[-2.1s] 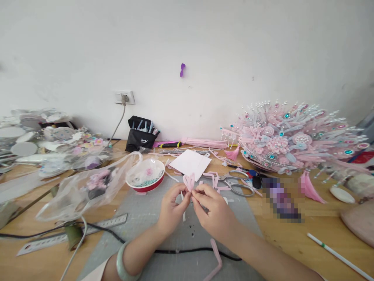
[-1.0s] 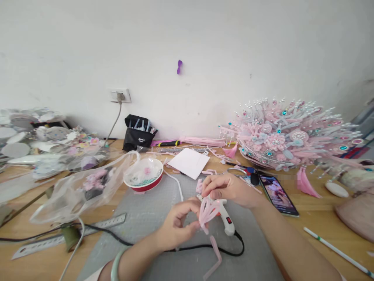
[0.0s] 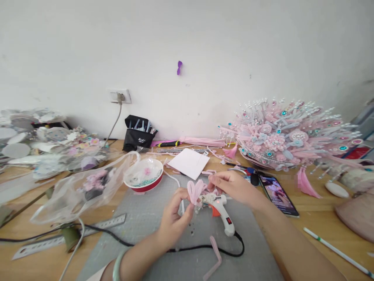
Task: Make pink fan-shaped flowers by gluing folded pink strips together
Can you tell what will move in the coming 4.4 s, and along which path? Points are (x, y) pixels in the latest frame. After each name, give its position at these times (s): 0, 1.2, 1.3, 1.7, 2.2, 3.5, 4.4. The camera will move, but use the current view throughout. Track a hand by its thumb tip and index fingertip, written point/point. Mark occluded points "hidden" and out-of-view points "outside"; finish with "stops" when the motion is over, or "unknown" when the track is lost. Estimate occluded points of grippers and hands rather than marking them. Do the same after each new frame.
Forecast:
pink fan-shaped flower: (195, 192) (195, 192) (195, 191) (192, 186) (189, 184) (185, 180) (182, 177)
white hot glue gun: (219, 206) (219, 206) (219, 206) (219, 206) (219, 206) (218, 206) (236, 181)
left hand: (193, 204)/(197, 205) (195, 203)/(197, 204) (194, 202)/(196, 203) (190, 195)/(191, 197) (190, 195)/(192, 198) (187, 189)/(188, 190) (182, 184)/(185, 186)
right hand: (210, 175)/(210, 191) (199, 186)/(200, 197) (199, 186)/(199, 196) (195, 193)/(194, 196) (194, 191)/(193, 194) (219, 215)/(232, 223) (232, 189)/(234, 193)

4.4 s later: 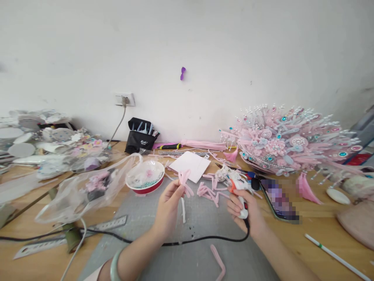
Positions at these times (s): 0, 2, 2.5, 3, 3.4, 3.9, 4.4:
pink fan-shaped flower: (184, 180) (193, 186) (193, 186) (190, 184) (181, 182) (184, 183) (186, 184)
white hot glue gun: (237, 184) hidden hidden (231, 194) (217, 198) (219, 213) (218, 213)
left hand: (183, 186)/(186, 188) (193, 193)/(194, 194) (193, 194)/(195, 196) (189, 192)/(191, 193) (182, 191)/(185, 193) (185, 193)/(187, 193) (188, 193)/(188, 195)

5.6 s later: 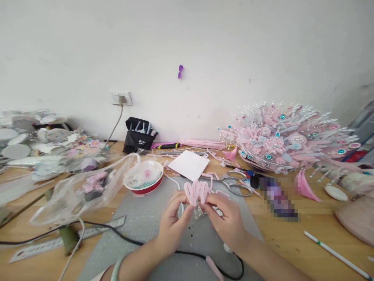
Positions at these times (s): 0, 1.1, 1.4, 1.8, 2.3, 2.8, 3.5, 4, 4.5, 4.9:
right hand: (204, 204)/(200, 206) (204, 208)/(197, 207) (205, 209)/(198, 208) (206, 208)/(198, 207) (205, 209)/(197, 207) (205, 213)/(197, 207) (206, 211)/(199, 209) (206, 210)/(199, 210) stops

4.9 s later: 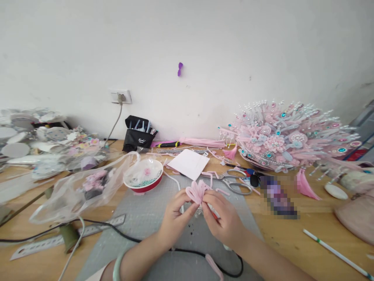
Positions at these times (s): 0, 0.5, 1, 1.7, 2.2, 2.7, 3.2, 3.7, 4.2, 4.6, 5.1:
pink fan-shaped flower: (196, 192) (196, 192) (196, 192) (196, 192) (197, 192) (196, 189) (195, 187) (196, 191) (205, 204) (207, 205) (208, 206)
folded pink strip: (202, 191) (202, 191) (202, 191) (202, 191) (203, 191) (202, 188) (201, 187) (202, 190) (212, 204) (214, 205) (215, 208)
left hand: (197, 203)/(201, 202) (198, 203)/(201, 203) (198, 203)/(201, 204) (198, 202)/(202, 202) (198, 202)/(201, 204) (197, 198)/(198, 199) (197, 197)/(198, 196) (199, 201)/(200, 201) (208, 214)/(210, 213) (208, 216)/(212, 215) (209, 218)/(210, 219)
right hand: (205, 207)/(198, 205) (207, 206)/(199, 207) (207, 205)/(199, 206) (207, 206)/(199, 205) (208, 205)/(200, 205) (206, 201)/(199, 201) (205, 203)/(197, 196) (210, 189)/(205, 193) (213, 185)/(205, 190) (213, 187)/(206, 197) (211, 190)/(214, 200)

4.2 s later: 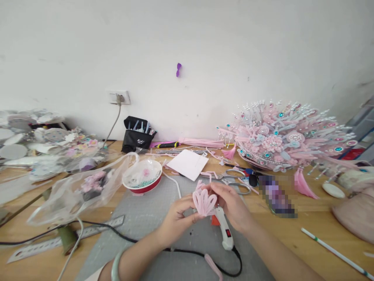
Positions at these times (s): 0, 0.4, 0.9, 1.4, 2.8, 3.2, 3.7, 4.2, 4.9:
right hand: (211, 185)/(203, 190) (212, 187)/(205, 197) (210, 189)/(213, 199) (210, 190)/(213, 200) (210, 191)/(213, 202) (209, 189)/(210, 199) stops

